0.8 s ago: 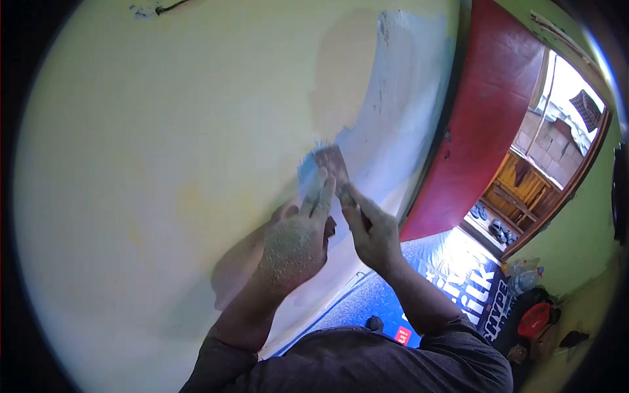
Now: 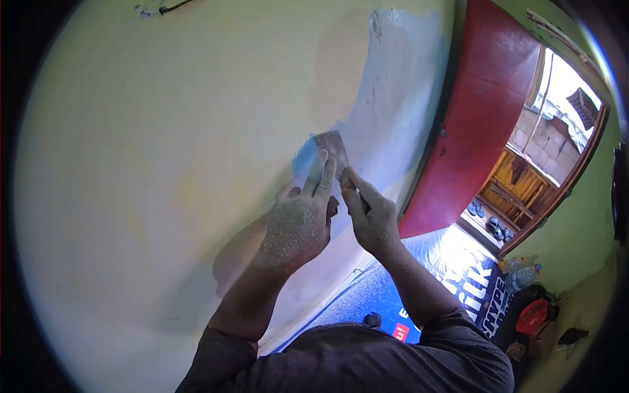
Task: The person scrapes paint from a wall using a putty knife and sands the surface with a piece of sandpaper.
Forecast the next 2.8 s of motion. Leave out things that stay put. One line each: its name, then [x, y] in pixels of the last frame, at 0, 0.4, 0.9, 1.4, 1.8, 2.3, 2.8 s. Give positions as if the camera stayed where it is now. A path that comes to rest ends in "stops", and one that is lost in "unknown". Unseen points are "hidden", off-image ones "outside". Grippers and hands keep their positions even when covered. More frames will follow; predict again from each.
metal putty knife: [335, 155] [338, 163] [339, 150] [338, 160] [339, 167] [342, 154] [345, 164]

